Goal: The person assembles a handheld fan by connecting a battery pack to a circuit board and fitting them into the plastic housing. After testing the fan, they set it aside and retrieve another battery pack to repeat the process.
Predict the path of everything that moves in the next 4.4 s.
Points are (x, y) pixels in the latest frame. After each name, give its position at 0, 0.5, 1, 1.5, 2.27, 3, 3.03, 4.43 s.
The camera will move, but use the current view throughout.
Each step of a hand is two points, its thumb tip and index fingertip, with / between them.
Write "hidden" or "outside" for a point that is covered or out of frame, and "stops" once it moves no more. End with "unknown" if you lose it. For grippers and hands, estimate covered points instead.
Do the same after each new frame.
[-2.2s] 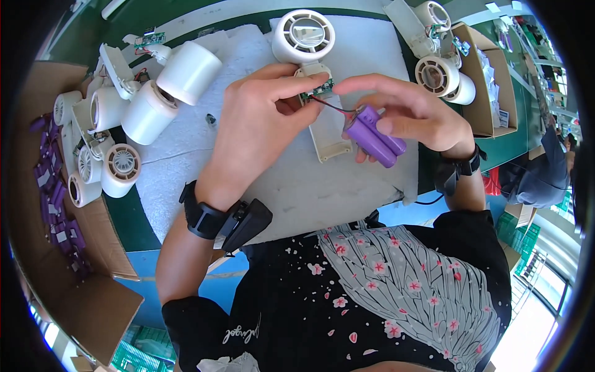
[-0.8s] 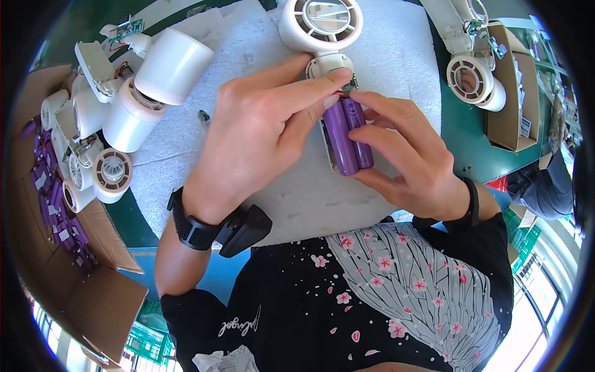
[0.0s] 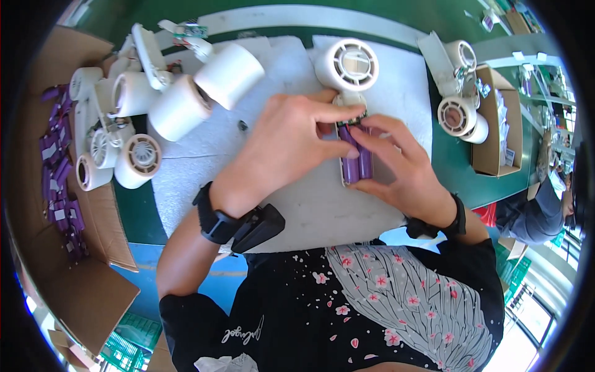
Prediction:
white handheld fan housing: (351, 100) (369, 20) outside outside outside hidden hidden hidden
purple battery pack: (355, 154) (371, 50) outside outside outside hidden hidden hidden
white handheld fan housing: (221, 68) (221, 68) (221, 68) (221, 68) (221, 68) (366, 72) (370, 82) (360, 100)
purple battery pack: hidden hidden hidden hidden (400, 125) (417, 86) (418, 87) (383, 143)
small green circuit board: (191, 31) (191, 31) (191, 31) (191, 31) hidden hidden hidden (333, 122)
left hand: (343, 151)/(358, 105) (353, 119)/(360, 78) (129, 82)/(132, 64) (72, 163)/(68, 143) (195, 83)/(237, 24) (382, 62)/(363, 59) (388, 75)/(370, 72) (340, 142)/(343, 120)
right hand: (359, 184)/(354, 132) (375, 94)/(377, 48) (369, 95)/(364, 77) (360, 95)/(357, 81) (426, 90)/(380, 87) (405, 89)/(392, 49) (399, 90)/(389, 58) (356, 138)/(355, 126)

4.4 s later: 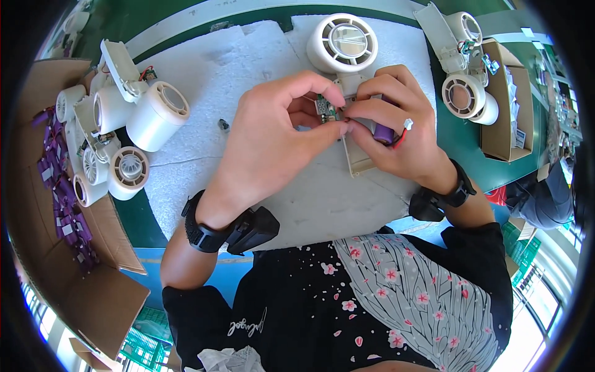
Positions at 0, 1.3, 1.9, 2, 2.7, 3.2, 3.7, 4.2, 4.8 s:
purple battery pack: (384, 130) (379, 145) (400, 127) (398, 126) (399, 121) (395, 125) (387, 135) stops
small green circuit board: (326, 110) (332, 122) (318, 100) (318, 101) (331, 99) (335, 91) (351, 98) (355, 97) (359, 98)
left hand: (336, 132)/(338, 107) (355, 135)/(358, 118) (345, 114)/(342, 108) (343, 115)/(342, 106) (329, 123)/(343, 89) (332, 118)/(342, 81) (326, 119)/(352, 84) (327, 115)/(345, 88) (327, 112)/(341, 94)
right hand: (354, 125)/(351, 113) (353, 146)/(366, 125) (363, 114)/(360, 106) (362, 115)/(359, 108) (360, 116)/(357, 114) (359, 120)/(356, 118) (355, 115)/(354, 88) (357, 117)/(354, 79) (356, 113)/(355, 80)

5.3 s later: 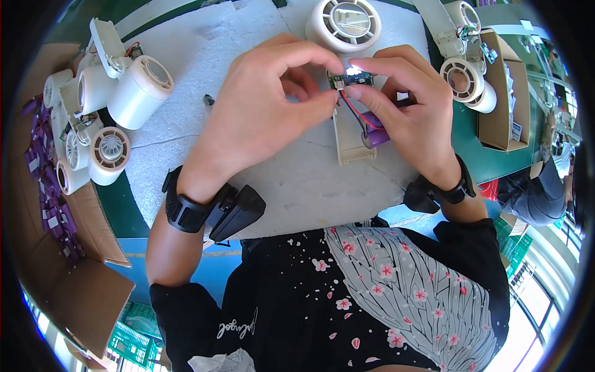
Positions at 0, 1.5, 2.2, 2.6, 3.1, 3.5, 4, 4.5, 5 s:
white handheld fan housing: (348, 63) (349, 61) (349, 65) (333, 52) (335, 54) (341, 56) (338, 53) (336, 55) (330, 47)
purple battery pack: (382, 127) (386, 126) (389, 121) (379, 104) stops
small green circuit board: (351, 79) (348, 88) (350, 87) (334, 72) (337, 76) (342, 75) (337, 68) (336, 72) (334, 61)
left hand: (324, 97)/(336, 69) (332, 102)/(349, 76) (330, 97)/(355, 71) (319, 89)/(343, 62) (327, 93)/(348, 66) (331, 89)/(351, 66) (329, 83)/(349, 60) (326, 88)/(345, 63) (320, 78)/(341, 51)
right hand: (354, 94)/(354, 64) (358, 91)/(356, 70) (372, 90)/(373, 72) (398, 102)/(401, 87) (400, 120)/(398, 104) (403, 117)/(400, 104) (401, 113)/(403, 107) (409, 109)/(415, 103) (393, 110)/(393, 69)

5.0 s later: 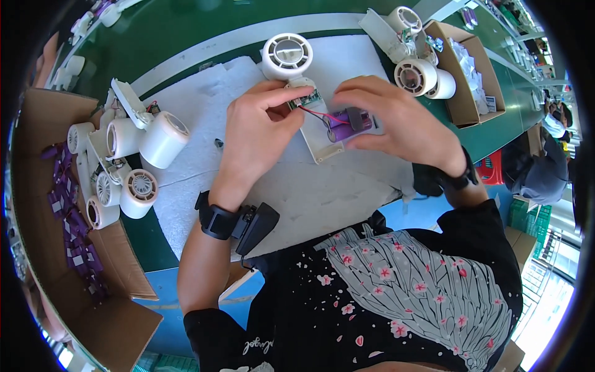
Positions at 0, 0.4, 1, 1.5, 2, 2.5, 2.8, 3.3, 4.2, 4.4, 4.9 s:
white handheld fan housing: (300, 87) (301, 90) (300, 93) (303, 91) (301, 92) (301, 92) (302, 91) (302, 90) (302, 90) (300, 63) outside
purple battery pack: (349, 124) (348, 130) (363, 128) (341, 146) (330, 142) (329, 140) (328, 138) (322, 134) (324, 137) (316, 101) outside
small green circuit board: (305, 98) (306, 101) (309, 105) (315, 103) (316, 104) (317, 105) (311, 111) (308, 105) (315, 109) hidden hidden
left hand: (297, 114)/(309, 89) (299, 116)/(308, 89) (304, 119)/(309, 94) (303, 118)/(314, 94) (300, 117)/(313, 94) (301, 118)/(314, 93) (303, 124)/(314, 96) (310, 133)/(312, 95) (317, 133)/(318, 94) (311, 111)/(303, 67) (297, 106)/(296, 87)
right hand: (361, 125)/(350, 91) (356, 146)/(349, 128) (393, 173)/(332, 107) (360, 179)/(328, 119) (346, 167)/(326, 128) (348, 170)/(344, 144) (342, 165)/(352, 144) (337, 158)/(327, 118) (338, 155)/(325, 121) (327, 116)/(314, 75) unknown

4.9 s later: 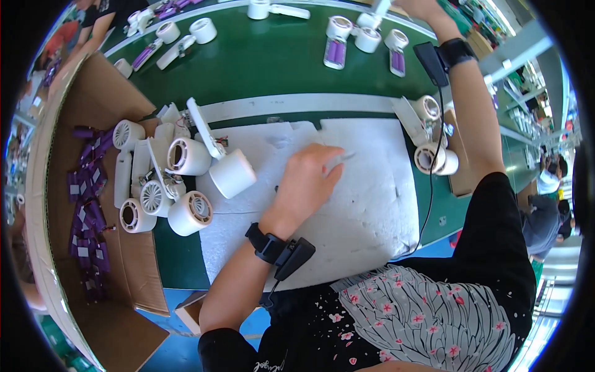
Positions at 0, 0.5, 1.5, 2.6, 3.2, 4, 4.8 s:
white handheld fan housing: hidden hidden outside (248, 99) (233, 127) stops
white handheld fan housing: hidden hidden outside (273, 73) (289, 82) (274, 126) (273, 126)
white handheld fan housing: (190, 40) (190, 40) (190, 40) (190, 40) (190, 40) (190, 40) (280, 39)
left hand: (337, 169)/(338, 154) (341, 169)/(342, 164) (346, 171)/(345, 167) (353, 174)/(353, 170) (362, 188)/(363, 182) (369, 202)/(370, 196) (373, 195)/(375, 192)
right hand: (396, 5)/outside (380, 35)/(366, 16) (319, 8)/outside (274, 101)/(265, 79) (278, 86)/(281, 90) (271, 134)/(298, 140) (299, 42)/(283, 27)

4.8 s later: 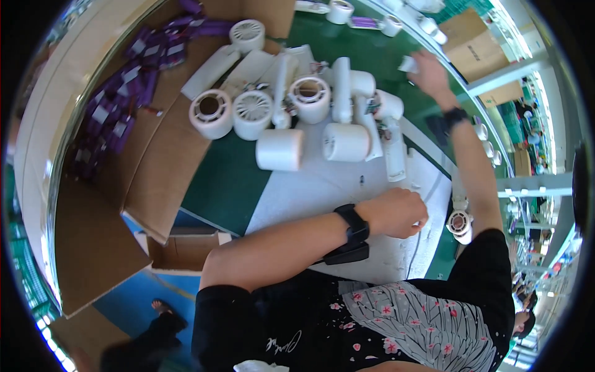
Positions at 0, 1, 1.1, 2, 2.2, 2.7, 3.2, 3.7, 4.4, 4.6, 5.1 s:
white handheld fan housing: (409, 65) (417, 200) (417, 200) (426, 199) stops
purple battery pack: hidden hidden hidden (425, 223) (427, 218) (427, 223) (425, 227) (423, 232) (433, 231) stops
left hand: (415, 228)/(415, 226) (133, 90)/(118, 96) (132, 92)/(116, 98) (417, 220)/(424, 205) (397, 221)/(406, 202) (403, 218)/(409, 204) (401, 219)/(412, 207) (404, 221)/(414, 204) (399, 219)/(406, 209) (399, 218)/(405, 209) (424, 212)/(418, 207)
right hand: (416, 76)/(412, 57) (418, 225)/(414, 225) (418, 224)/(414, 225) (410, 231)/(420, 215) (414, 215)/(424, 208) (415, 218)/(426, 213) (412, 221)/(425, 216) (408, 225)/(420, 220) (413, 226)/(424, 217) (423, 224)/(430, 215) (423, 219)/(424, 212)

